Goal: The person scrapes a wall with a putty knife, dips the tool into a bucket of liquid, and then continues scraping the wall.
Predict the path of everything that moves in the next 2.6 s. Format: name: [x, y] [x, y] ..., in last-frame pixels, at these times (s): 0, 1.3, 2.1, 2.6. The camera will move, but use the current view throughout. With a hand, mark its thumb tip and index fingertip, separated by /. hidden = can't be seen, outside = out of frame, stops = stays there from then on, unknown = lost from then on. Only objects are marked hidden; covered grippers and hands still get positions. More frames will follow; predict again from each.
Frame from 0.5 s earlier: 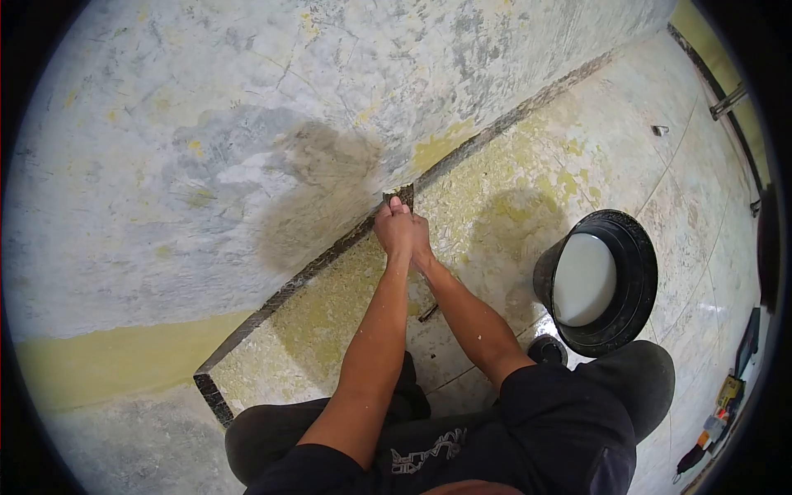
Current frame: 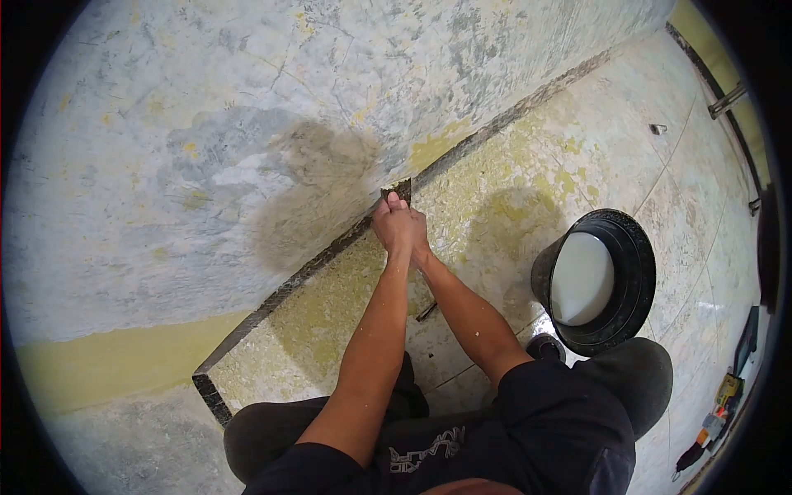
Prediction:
metal putty knife: [397, 192] [400, 190] [399, 194] [413, 192]
left hand: [391, 195]/[398, 205] [393, 192]/[401, 205] [394, 194]/[401, 207] [399, 194]/[412, 196]
right hand: [398, 201]/[390, 215] [400, 200]/[393, 214] [399, 200]/[391, 214] [416, 208]/[430, 211]

